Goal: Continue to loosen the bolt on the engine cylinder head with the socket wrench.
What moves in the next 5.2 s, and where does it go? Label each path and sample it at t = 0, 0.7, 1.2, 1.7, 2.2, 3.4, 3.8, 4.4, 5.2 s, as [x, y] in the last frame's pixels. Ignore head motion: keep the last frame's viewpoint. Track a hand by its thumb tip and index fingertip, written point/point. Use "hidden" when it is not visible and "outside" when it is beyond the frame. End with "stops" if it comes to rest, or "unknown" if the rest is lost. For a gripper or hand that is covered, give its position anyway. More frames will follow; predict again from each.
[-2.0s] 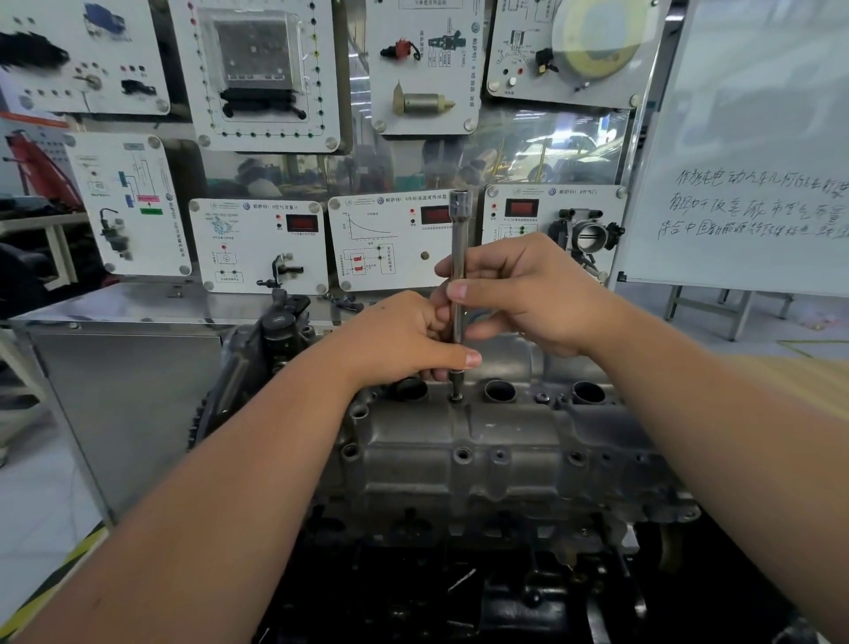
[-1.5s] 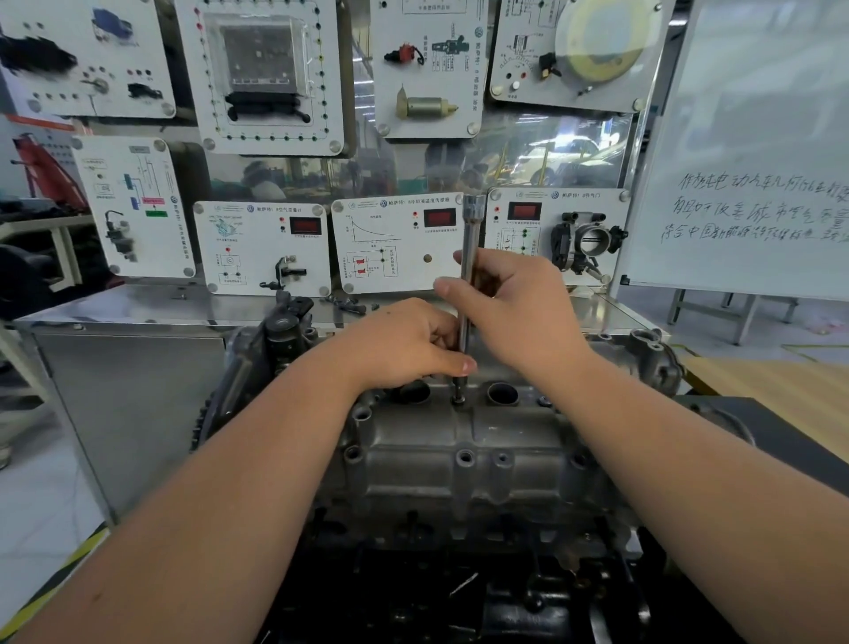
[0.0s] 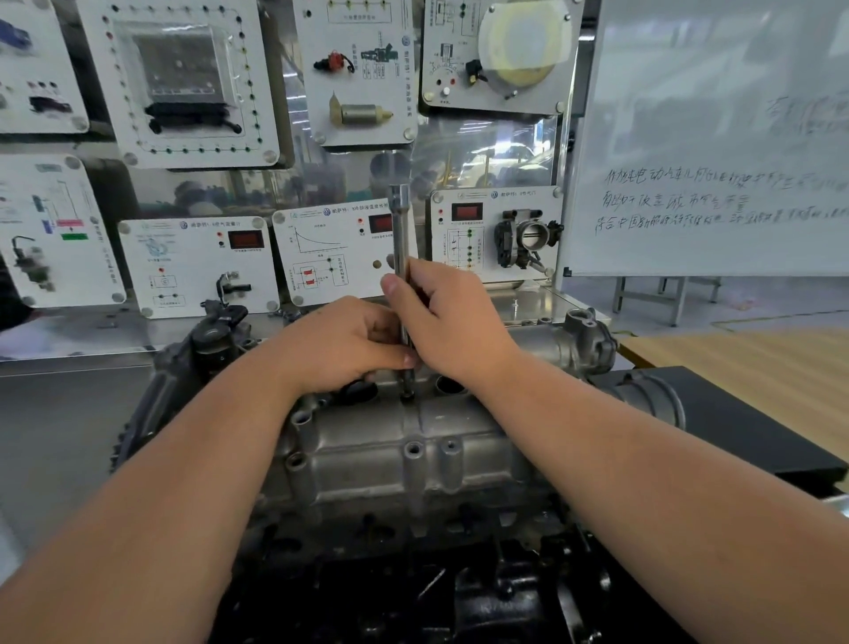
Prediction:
right hand: [389, 279]/[412, 311] [383, 283]/[396, 295] [387, 280]/[402, 284] [389, 285]/[403, 290] [396, 279]/[410, 291] [378, 294]/[386, 273] [381, 289]/[395, 290] [383, 282]/[396, 262] [386, 276]/[395, 269]

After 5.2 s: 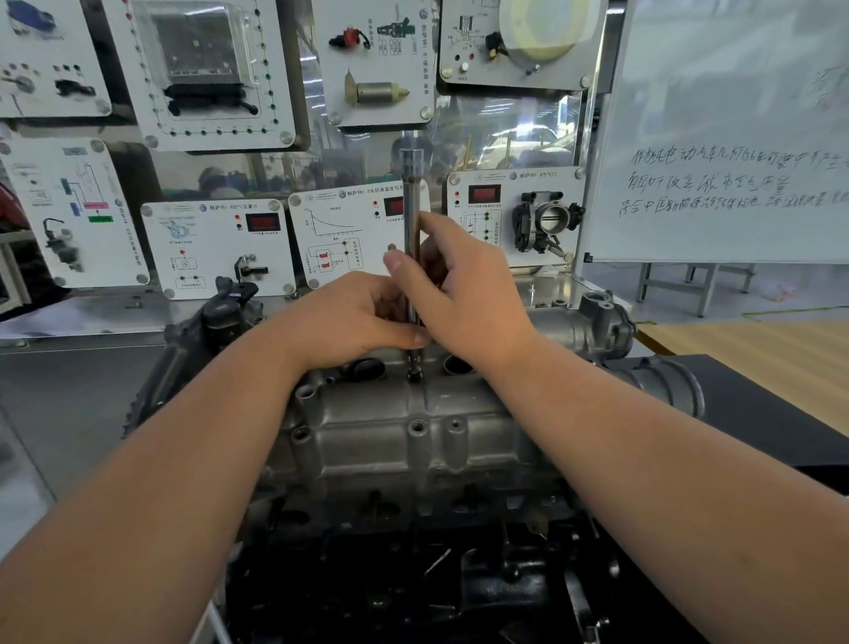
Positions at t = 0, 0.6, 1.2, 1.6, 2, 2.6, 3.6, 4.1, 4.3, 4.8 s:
right hand: [394, 253]/[403, 246] [390, 253]/[402, 244] [404, 248]/[416, 262] [395, 251]/[405, 252] [387, 259]/[402, 260] [385, 256]/[408, 262] [385, 258]/[405, 244] [386, 252]/[405, 230] [393, 245]/[401, 240] [387, 252]/[397, 231]

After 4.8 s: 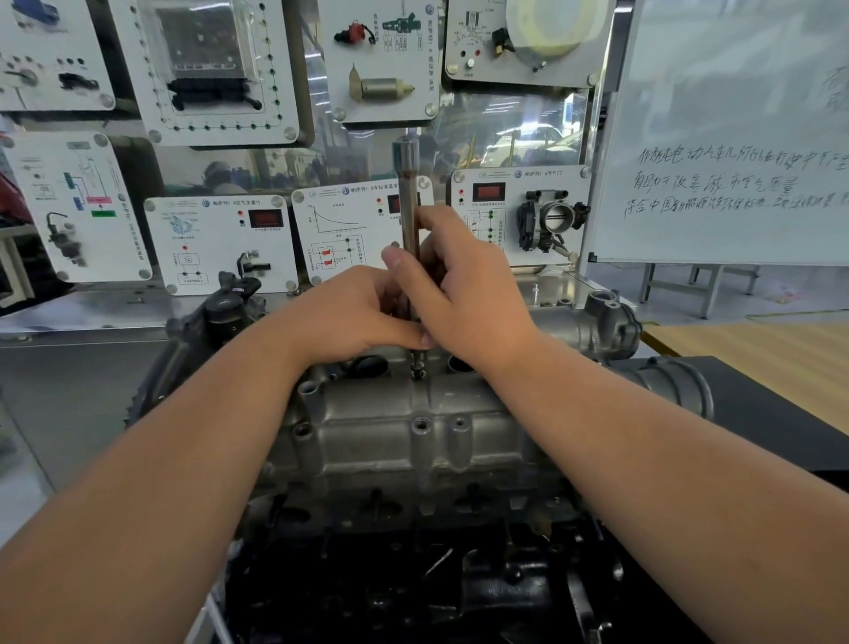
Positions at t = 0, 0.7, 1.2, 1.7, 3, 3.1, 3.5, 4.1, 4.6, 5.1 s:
left hand: [441, 341]/[439, 328] [435, 336]/[437, 329] [433, 335]/[426, 334] [429, 333]/[432, 333] [438, 342]/[441, 331] [442, 338]/[448, 320] [434, 340]/[431, 343] [439, 339]/[442, 322] [441, 340]/[439, 329] [438, 340]/[428, 342]
right hand: [392, 248]/[401, 227] [404, 236]/[419, 257] [405, 247]/[408, 226] [402, 246]/[419, 264] [405, 255]/[413, 266] [392, 255]/[401, 228] [406, 247]/[421, 264] [392, 252]/[399, 233] [395, 254]/[407, 249] [400, 250]/[412, 261]

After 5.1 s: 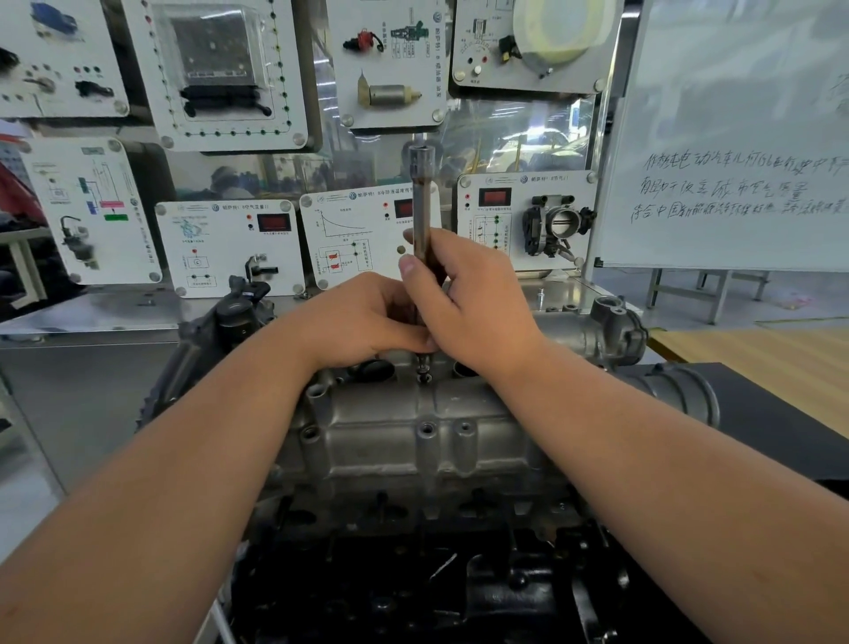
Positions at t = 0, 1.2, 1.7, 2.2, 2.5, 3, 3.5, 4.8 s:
left hand: [445, 344]/[435, 346] [445, 346]/[436, 334] [450, 345]/[437, 331] [447, 347]/[437, 334] [446, 342]/[439, 335] [442, 343]/[435, 333] [447, 344]/[441, 332] [448, 342]/[444, 329]
right hand: [407, 255]/[420, 266] [410, 246]/[422, 244] [411, 245]/[426, 260] [405, 249]/[417, 256] [413, 243]/[415, 246] [407, 248]/[415, 254] [412, 247]/[423, 270] [408, 260]/[418, 269]

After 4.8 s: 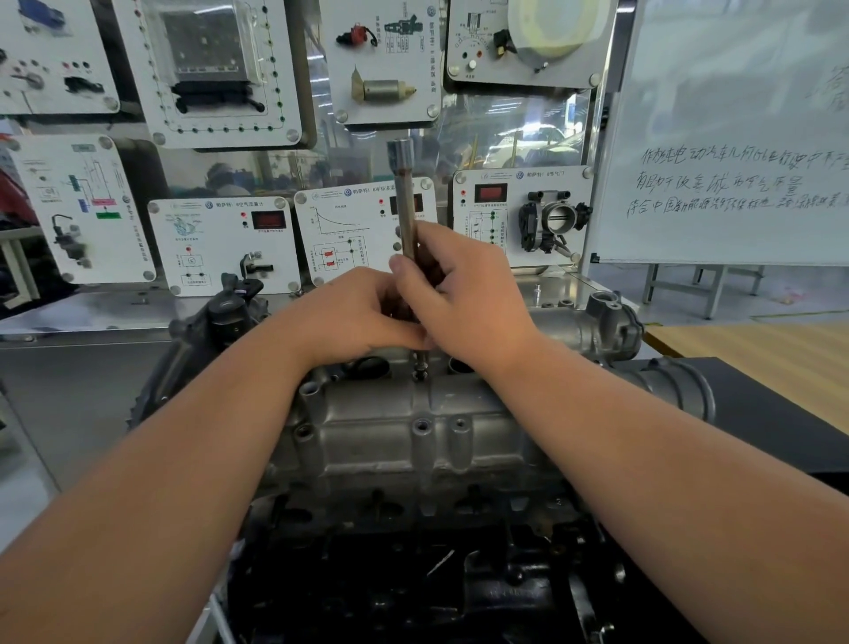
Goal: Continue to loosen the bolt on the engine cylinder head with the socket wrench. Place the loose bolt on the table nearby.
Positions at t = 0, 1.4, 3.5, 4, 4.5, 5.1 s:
steel socket wrench extension: [410, 247] [419, 248] hidden hidden hidden [499, 249]
left hand: [442, 338]/[438, 326] [431, 335]/[433, 351] unknown

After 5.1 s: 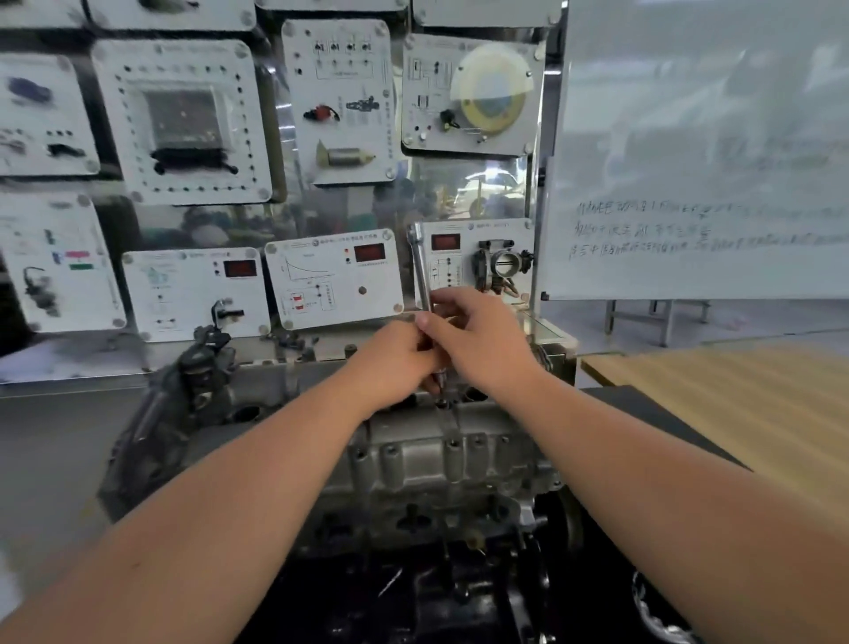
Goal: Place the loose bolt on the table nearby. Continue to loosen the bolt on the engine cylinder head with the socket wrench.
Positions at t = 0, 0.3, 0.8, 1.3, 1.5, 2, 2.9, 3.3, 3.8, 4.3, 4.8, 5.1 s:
left hand: [445, 351]/[472, 345] [441, 360]/[456, 368] [446, 363]/[450, 371] [453, 377]/[452, 373] [446, 372]/[444, 377] [456, 372]/[457, 374] [446, 371]/[457, 366] [450, 372]/[447, 370] [442, 372]/[461, 361] [445, 369]/[458, 362] [446, 371]/[458, 360] [450, 373]/[463, 352]
right hand: [418, 316]/[426, 295] [426, 325]/[428, 313] [430, 326]/[429, 322] [419, 322]/[429, 327] [431, 322]/[432, 337] [434, 321]/[445, 336] [429, 322]/[447, 334] [425, 320]/[443, 328] [424, 323]/[435, 324] [428, 321]/[436, 328] [427, 319]/[441, 332] [422, 317]/[432, 320]

